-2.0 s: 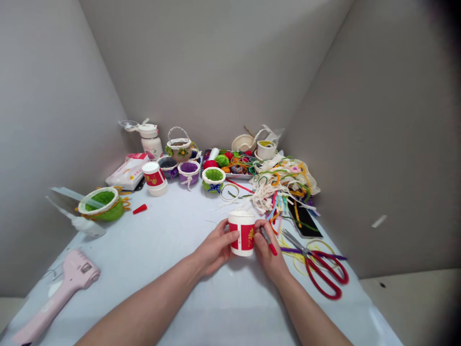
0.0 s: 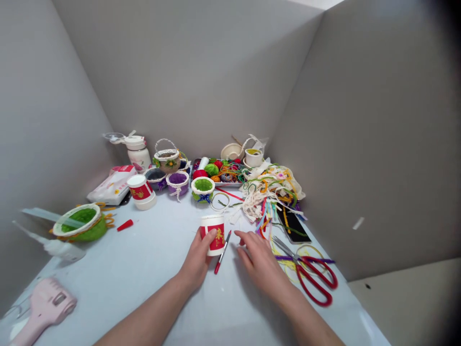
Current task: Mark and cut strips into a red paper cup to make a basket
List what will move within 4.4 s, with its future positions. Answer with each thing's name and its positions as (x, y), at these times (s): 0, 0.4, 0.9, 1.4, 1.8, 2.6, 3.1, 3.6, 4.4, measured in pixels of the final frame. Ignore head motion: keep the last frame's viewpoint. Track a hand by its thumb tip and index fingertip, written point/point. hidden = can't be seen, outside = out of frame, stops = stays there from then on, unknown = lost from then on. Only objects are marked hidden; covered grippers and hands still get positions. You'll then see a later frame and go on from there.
red and white paper cup: (213, 235) (215, 237) (216, 236) (216, 236) (216, 236) (217, 237) (219, 239) (216, 237) (222, 253)
crumpled white tissue: hidden hidden hidden (287, 170) (289, 172) (273, 187) (293, 176) (221, 236) (237, 246)
tangled pile of yarn and cords: (271, 190) (271, 190) (265, 187) (270, 189) (270, 189) (263, 195) stops
left hand: (216, 228)/(215, 225) (219, 229)/(217, 225) (218, 229)/(217, 224) (219, 229)/(218, 225) (219, 229)/(218, 225) (219, 230)/(219, 226) (229, 245)/(222, 229) (232, 248)/(222, 228) (234, 258)/(235, 246)
right hand: (242, 247)/(233, 234) (277, 187)/(275, 189) (278, 182)/(279, 180) (289, 163)/(293, 167) (292, 158)/(300, 159) (275, 188)/(278, 183) (292, 178)/(292, 178) (229, 236)/(223, 231) (235, 239)/(233, 241)

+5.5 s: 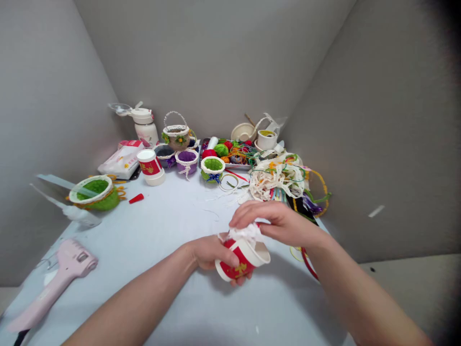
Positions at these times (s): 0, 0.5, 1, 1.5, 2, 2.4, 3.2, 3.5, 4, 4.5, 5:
red and white paper cup: (241, 259) (247, 236) (249, 273) (256, 248) (256, 244) (256, 242) (250, 228) (244, 224) (248, 238) (240, 221) (237, 222)
crumpled white tissue: (246, 234) (256, 224) (267, 267) (274, 230) (286, 269) (276, 232) (275, 224) (296, 218) (264, 214) (281, 205) (267, 198)
left hand: (239, 266)/(252, 266) (256, 261)/(250, 234) (248, 292)/(253, 284) (261, 280)/(255, 251) unknown
right hand: (251, 224)/(238, 231) (257, 224)/(258, 228) (266, 252)/(249, 259) (267, 232)/(269, 236) (273, 263)/(260, 263) (264, 239)/(264, 241) (269, 222)/(267, 224) (288, 220)/(286, 215) (258, 219)/(263, 224) (270, 207)/(272, 210) (255, 203)/(254, 205)

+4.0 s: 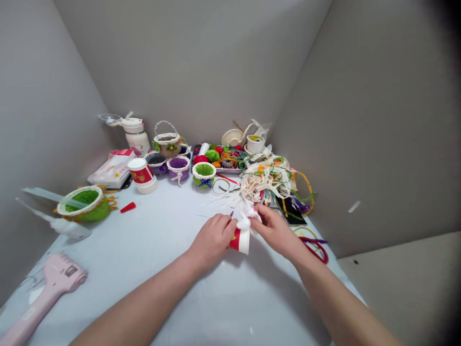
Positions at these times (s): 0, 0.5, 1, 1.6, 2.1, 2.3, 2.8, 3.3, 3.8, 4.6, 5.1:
red and white paper cup: (239, 239) (231, 224) (227, 225) (222, 220) (223, 239) (222, 255) (220, 262) (220, 250) (218, 273) (196, 214) (204, 202)
red and silver marker pen: (224, 223) (224, 223) (224, 223) (224, 223) (224, 223) (224, 223) (224, 223) (224, 223) (224, 223) (224, 223) (243, 223)
crumpled white tissue: (246, 214) (263, 205) (248, 200) (244, 205) (232, 207) (228, 216) (219, 231) (240, 175) (159, 183) (163, 177) (163, 177)
left hand: (231, 236)/(238, 224) (241, 245)/(233, 218) (236, 231)/(236, 218) (233, 225)/(231, 213) (219, 244)/(236, 246) (210, 261)/(232, 271) (205, 264)/(227, 279) (206, 257)/(232, 262) (187, 297)/(219, 285) (183, 213)/(212, 211) (195, 193)/(214, 198)
right hand: (247, 221)/(252, 225) (258, 208)/(261, 211) (243, 205)/(244, 207) (237, 210)/(243, 213) (234, 212)/(231, 211) (230, 224)/(226, 219) (222, 234)/(223, 232) (239, 180)/(240, 176) (166, 186)/(163, 184) (238, 211)/(229, 210) (245, 222)/(244, 225)

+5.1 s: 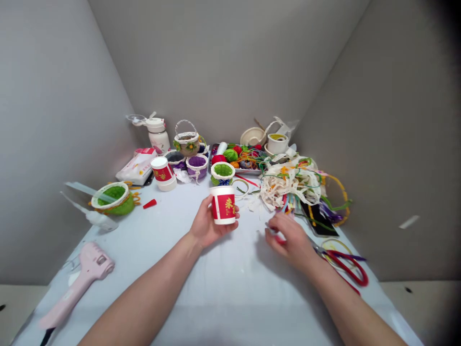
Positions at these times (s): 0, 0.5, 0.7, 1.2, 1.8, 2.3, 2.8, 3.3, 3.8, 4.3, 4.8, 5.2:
red and white paper cup: (223, 205) (244, 229) (245, 233) (246, 233) (247, 230) (247, 235) (248, 240) stops
red and silver marker pen: (275, 235) (281, 213) (280, 214) (280, 217) (307, 223) (313, 240) (311, 268) (308, 269) (305, 267) (304, 265) stops
left hand: (215, 194)/(234, 201) (242, 214)/(250, 219) (246, 220)/(252, 223) (246, 219)/(253, 227) (244, 224)/(253, 220) (252, 232)/(256, 222) (257, 242)/(261, 230) stops
right hand: (267, 229)/(266, 232) (258, 209)/(263, 204) (258, 213)/(263, 209) (262, 214)/(266, 214) (303, 213)/(287, 203) (276, 223)/(281, 226) (270, 239)/(275, 242) (266, 240)/(273, 242) stops

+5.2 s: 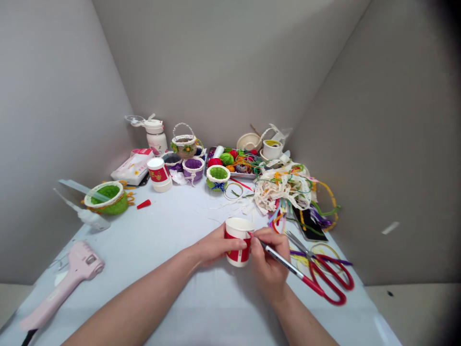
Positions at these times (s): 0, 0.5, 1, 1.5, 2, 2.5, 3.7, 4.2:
red and white paper cup: (238, 241) (235, 237) (235, 235) (239, 229) (238, 228) (235, 227) (231, 237) (236, 237)
red and silver marker pen: (286, 263) (287, 250) (270, 246) (266, 247) (267, 248) (265, 251) (254, 246) (258, 245)
left hand: (248, 246)/(253, 232) (236, 229)/(248, 232) (237, 230)/(248, 225) (243, 231)/(245, 215) (242, 224)/(244, 215) (237, 218)/(242, 215) (225, 225)/(243, 230) (235, 221)/(242, 224)
right hand: (256, 240)/(261, 242) (264, 233)/(268, 237) (261, 223)/(258, 221) (259, 226)/(257, 226) (257, 228)/(257, 226) (256, 230)/(256, 229) (248, 232)/(248, 225) (252, 230)/(253, 223)

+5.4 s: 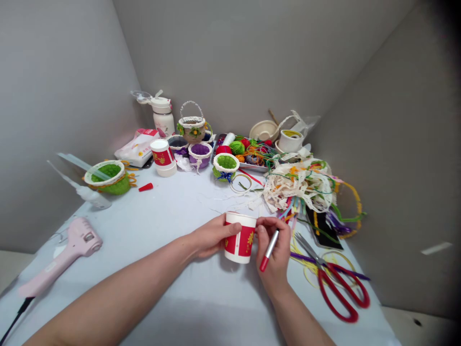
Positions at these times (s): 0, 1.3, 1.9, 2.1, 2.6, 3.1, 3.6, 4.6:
red and white paper cup: (240, 237) (240, 240) (230, 221) (228, 221) (230, 223) stops
red and silver marker pen: (269, 249) (296, 265) (289, 235) (282, 231) stops
left hand: (243, 226)/(251, 222) (248, 240)/(254, 226) (235, 217)/(244, 207) (236, 214)/(243, 206) (241, 220)/(246, 207) (240, 221)/(247, 210) stops
right hand: (261, 227)/(263, 222) (277, 231)/(276, 224) (255, 214)/(261, 216) (250, 211)/(255, 213) (253, 212)/(257, 215) (252, 213)/(256, 217) stops

